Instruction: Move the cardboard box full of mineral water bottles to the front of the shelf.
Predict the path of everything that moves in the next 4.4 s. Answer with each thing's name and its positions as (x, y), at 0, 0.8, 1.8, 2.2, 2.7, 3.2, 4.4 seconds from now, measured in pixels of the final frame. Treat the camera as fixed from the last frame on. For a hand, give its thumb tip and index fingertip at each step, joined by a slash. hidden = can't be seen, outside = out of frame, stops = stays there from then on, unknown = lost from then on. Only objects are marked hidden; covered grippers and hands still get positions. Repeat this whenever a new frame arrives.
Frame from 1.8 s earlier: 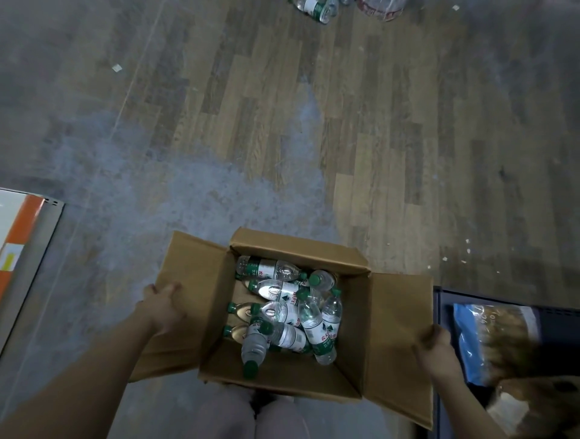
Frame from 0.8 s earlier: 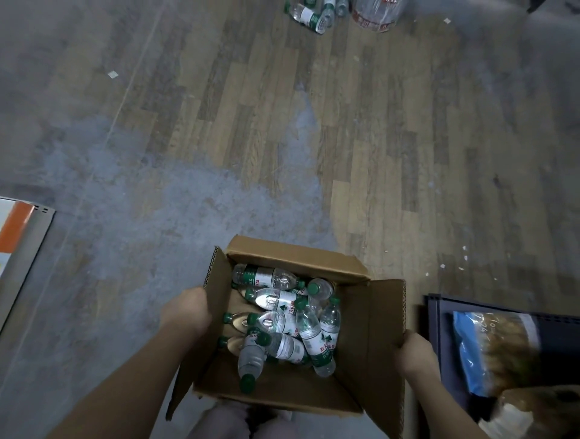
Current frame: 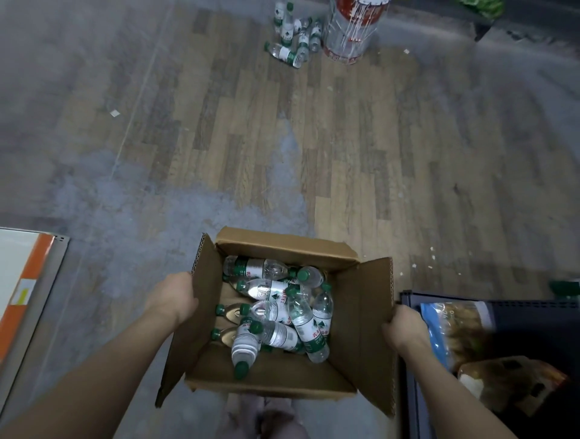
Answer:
open cardboard box: (276, 315) (322, 232) (362, 108) (383, 70) (399, 17) outside outside
left hand: (188, 294)/(188, 290) (225, 163)/(232, 163) outside outside outside outside outside
right hand: (387, 324)/(387, 324) (467, 193)/(464, 196) (504, 44)/(501, 50) outside outside outside outside

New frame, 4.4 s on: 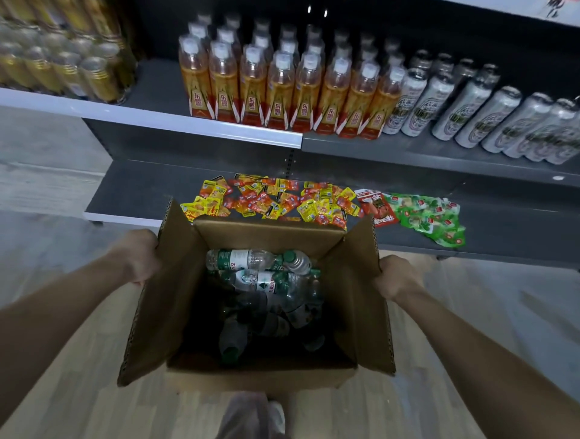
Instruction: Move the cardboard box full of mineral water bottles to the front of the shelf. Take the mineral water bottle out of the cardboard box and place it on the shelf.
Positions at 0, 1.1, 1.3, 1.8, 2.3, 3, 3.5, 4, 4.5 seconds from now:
open cardboard box: (265, 303) (259, 279) (262, 276) stops
green-capped water bottle: (298, 312) (298, 312) (298, 312) (298, 312) (300, 306) (300, 289) (290, 250) (267, 199) (215, 166)
left hand: (149, 259)/(152, 267) (190, 197)/(189, 187) (211, 229)/(213, 223) (226, 281)/(228, 278) (242, 287)/(242, 284) (239, 287)/(242, 291) (237, 273)/(241, 275) (257, 249)/(238, 231) (226, 228)/(189, 209)
right hand: (377, 276)/(377, 277) (360, 228)/(367, 210) (333, 240)/(336, 220) (295, 287)/(305, 271) (276, 292)/(286, 275) (284, 280)/(291, 269) (273, 249)/(283, 224) (244, 209)/(263, 171) (160, 172)/(200, 135)

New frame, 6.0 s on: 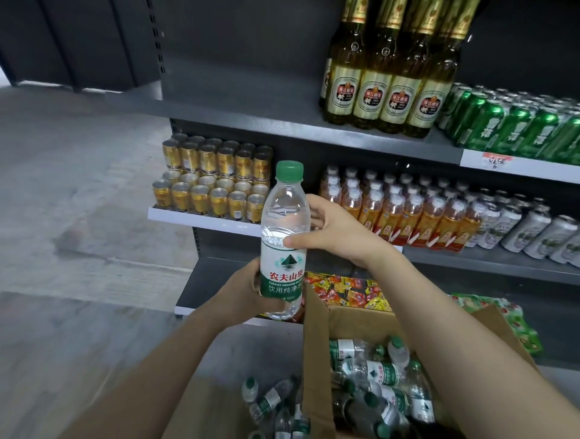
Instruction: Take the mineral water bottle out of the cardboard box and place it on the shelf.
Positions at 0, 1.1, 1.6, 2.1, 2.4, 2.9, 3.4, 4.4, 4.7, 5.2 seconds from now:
green-capped water bottle: (285, 242) (215, 170) (190, 127) (196, 74) (202, 53) (200, 53) (200, 56) (195, 52) (189, 50) (189, 49)
left hand: (289, 307)/(284, 267) (199, 214)/(206, 196) (174, 165)/(175, 156) (184, 112)/(188, 100) (194, 92)/(196, 77) (194, 87)/(193, 74) (194, 89)/(195, 77) (192, 82)/(190, 77) (187, 80)/(184, 74) (188, 83)/(182, 74)
right hand: (283, 243)/(282, 207) (196, 163)/(209, 139) (169, 117)/(180, 96) (179, 62)/(189, 45) (188, 41)/(194, 25) (189, 43)/(193, 27) (187, 45)/(193, 32) (184, 42)/(193, 30) (178, 41)/(187, 29) (177, 37)/(190, 26)

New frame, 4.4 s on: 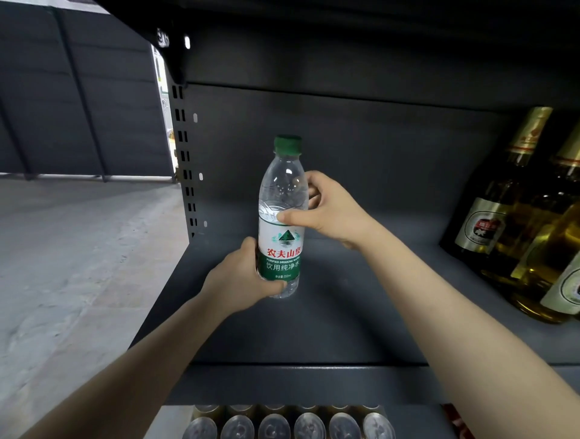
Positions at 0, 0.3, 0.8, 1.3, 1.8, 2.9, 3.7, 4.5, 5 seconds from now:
green-capped water bottle: (282, 218) (264, 210) (253, 200) (254, 199) (252, 198) (252, 198) (252, 198) hidden hidden
left hand: (291, 284)/(267, 257) (271, 272)/(251, 247) (255, 258)/(239, 238) (254, 255)/(239, 236) (251, 261)/(247, 256) (310, 420)/(320, 415) outside outside outside
right hand: (277, 217)/(287, 190) (258, 209)/(266, 183) (247, 197)/(263, 171) (247, 196)/(265, 173) (284, 211)/(283, 198) (421, 357)/(407, 337) outside outside outside

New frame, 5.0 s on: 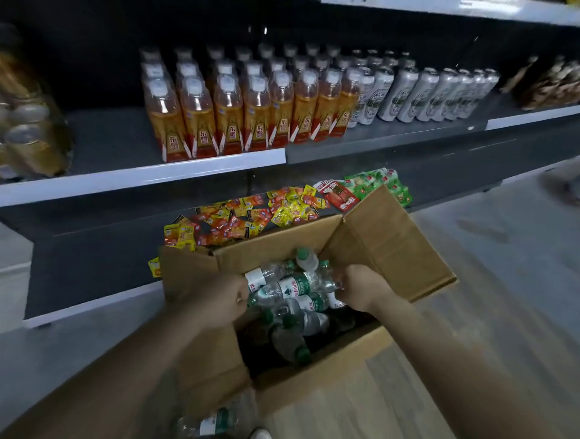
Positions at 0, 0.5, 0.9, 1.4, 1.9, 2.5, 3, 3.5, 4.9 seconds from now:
green-capped water bottle: (309, 322) (309, 322) (306, 323) (302, 325) (322, 311) (325, 282) (311, 245) (251, 214) outside
left hand: (243, 298)/(246, 302) (265, 305)/(265, 309) (263, 311)/(260, 316) (263, 311)/(260, 315) (273, 314)/(274, 317) (287, 302)/(284, 277) (288, 294)/(280, 258) (254, 288)/(230, 237) outside
right hand: (337, 290)/(342, 288) (321, 310)/(321, 297) (313, 323)/(307, 305) (309, 331)/(297, 307) (320, 318)/(318, 293) (325, 288)/(329, 267) (308, 251)/(311, 221) (244, 213)/(237, 178) unknown

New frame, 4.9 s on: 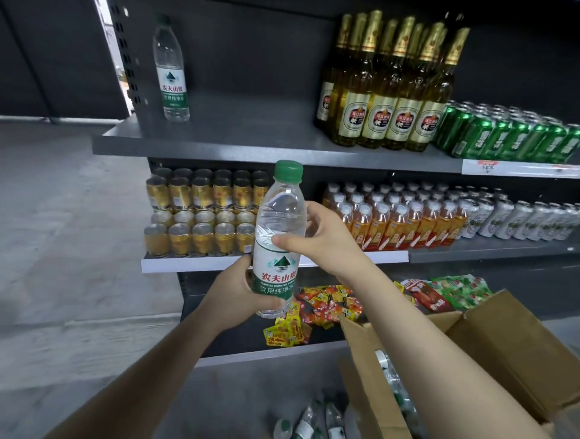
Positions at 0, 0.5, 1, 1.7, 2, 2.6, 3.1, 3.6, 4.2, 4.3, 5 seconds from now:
green-capped water bottle: (279, 241) (260, 192) (260, 134) (231, 74) (218, 73) (207, 79) (210, 82) (213, 85) (205, 79) (204, 79) (201, 77)
left hand: (286, 305)/(271, 264) (267, 245)/(259, 217) (255, 179)/(249, 165) (199, 112)/(192, 106) (178, 100)/(163, 91) (178, 101)/(163, 88) (182, 103)/(167, 89) (181, 106)/(167, 92) stops
right hand: (274, 239)/(281, 215) (251, 183)/(260, 166) (250, 124)/(258, 110) (222, 61)/(232, 54) (209, 66)/(219, 56) (199, 71)/(210, 63) (208, 96)/(213, 74) (208, 107)/(212, 85) (201, 101)/(206, 81) (200, 101)/(206, 81) (200, 99)/(202, 79)

